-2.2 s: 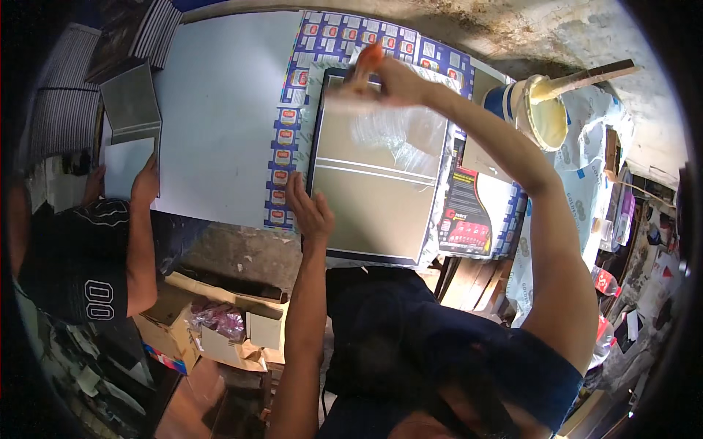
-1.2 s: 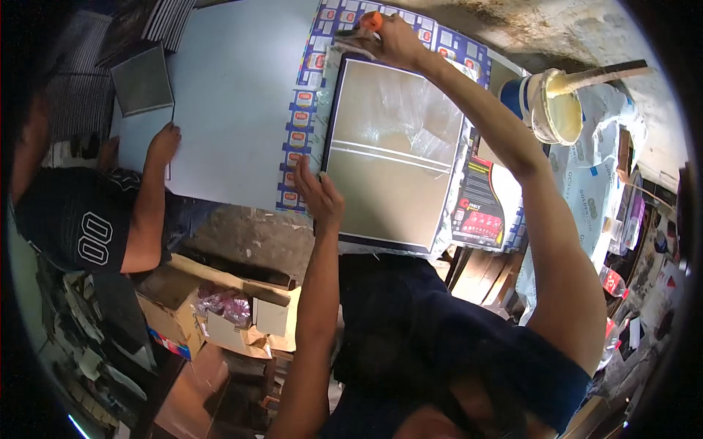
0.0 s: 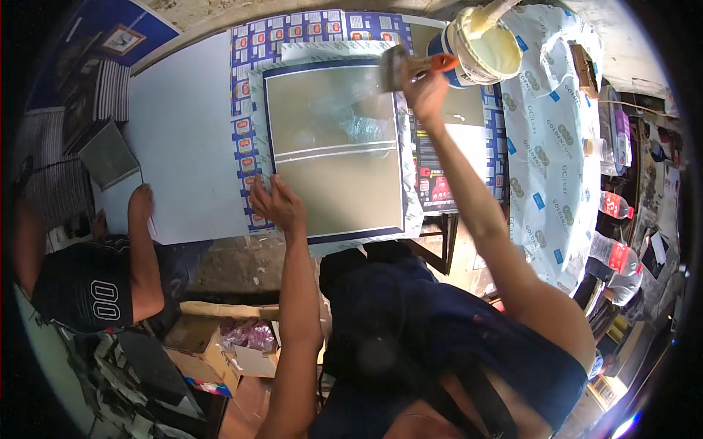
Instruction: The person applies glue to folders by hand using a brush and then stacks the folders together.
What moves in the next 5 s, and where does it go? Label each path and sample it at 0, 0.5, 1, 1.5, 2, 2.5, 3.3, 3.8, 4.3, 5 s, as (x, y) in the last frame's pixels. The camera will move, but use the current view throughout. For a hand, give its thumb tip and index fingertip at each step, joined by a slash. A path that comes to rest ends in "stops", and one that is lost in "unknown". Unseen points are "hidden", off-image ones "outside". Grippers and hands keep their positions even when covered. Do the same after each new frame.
wide glue brush with orange handle: (415, 68) (423, 165) (523, 235) (493, 253) (498, 299) (482, 246) (387, 93) (382, 42) (301, 111) (355, 186)
left hand: (280, 183)/(277, 176) (278, 180)/(275, 173) (283, 342)/(299, 283) (348, 394)/(378, 326) outside/(546, 430) (436, 403)/(483, 350) (305, 206)/(293, 201) (291, 206)/(287, 208) (308, 206)/(301, 206) (305, 206)/(298, 202)
right hand: (394, 68)/(405, 72) (410, 164)/(415, 159) (519, 231)/(520, 227) (488, 251)/(492, 245) (478, 256)/(481, 246) (487, 224)/(488, 211) (371, 78)/(377, 77) (373, 66)/(380, 60) (286, 107)/(300, 92) (368, 186)/(347, 195)

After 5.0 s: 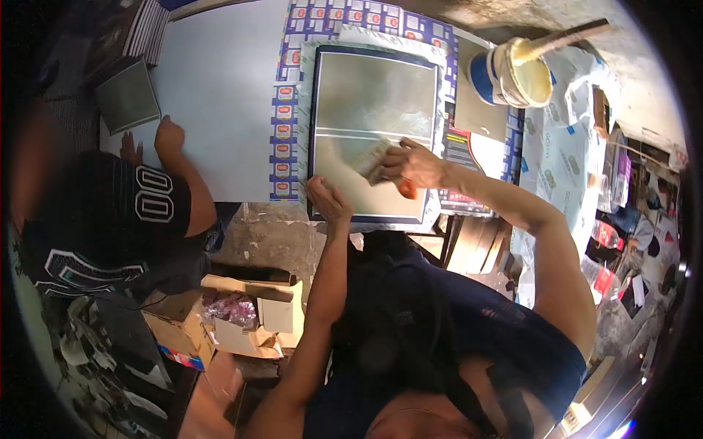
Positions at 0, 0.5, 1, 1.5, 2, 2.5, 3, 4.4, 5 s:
wide glue brush with orange handle: (387, 172) (532, 146) (537, 54) (571, 75) (344, 186) (319, 227) (332, 179) (407, 240) (442, 227)
left hand: (335, 183)/(325, 178) (331, 175)/(323, 171) (260, 229)/(257, 221) (258, 274)/(248, 261) (380, 90)/(358, 81) (388, 80)/(362, 71) (397, 81)/(382, 53) (370, 90)/(360, 76) (324, 226)/(314, 205)
right hand: (398, 175)/(378, 179) (526, 145)/(526, 142) (536, 47)/(534, 56) (573, 70)/(566, 80) (351, 205)/(342, 191) (331, 223)/(320, 211) (339, 185)/(326, 176) (410, 244)/(407, 237) (438, 219)/(439, 230)

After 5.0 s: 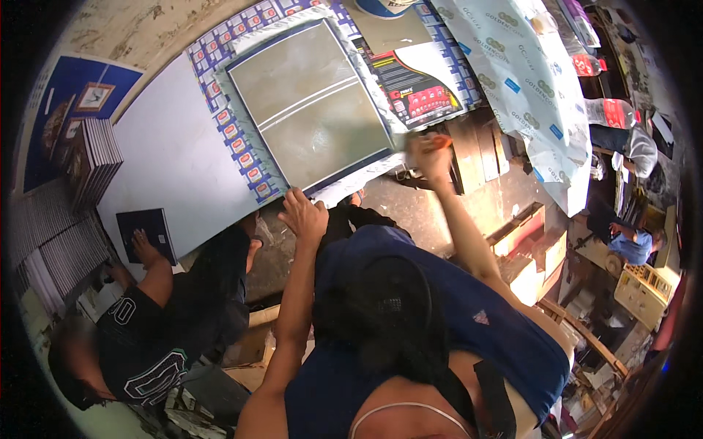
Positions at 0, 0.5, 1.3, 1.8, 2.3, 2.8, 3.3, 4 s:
wide glue brush with orange handle: (420, 145) (394, 130) (369, 51) (329, 15) (251, 20) (228, 59) (321, 108) (393, 118)
left hand: (316, 202)/(297, 190) (315, 204)/(295, 192) (317, 209)/(296, 198) (322, 212)/(299, 202) (327, 215)/(302, 202) (326, 214)/(303, 201) (307, 173)/(281, 152) (304, 168)/(276, 148)
right hand: (410, 139)/(418, 149) (391, 121)/(399, 129) (363, 68)/(371, 69) (330, 24)/(322, 18) (251, 39)/(253, 32) (219, 63)/(218, 56) (330, 114)/(325, 103) (385, 111)/(394, 118)

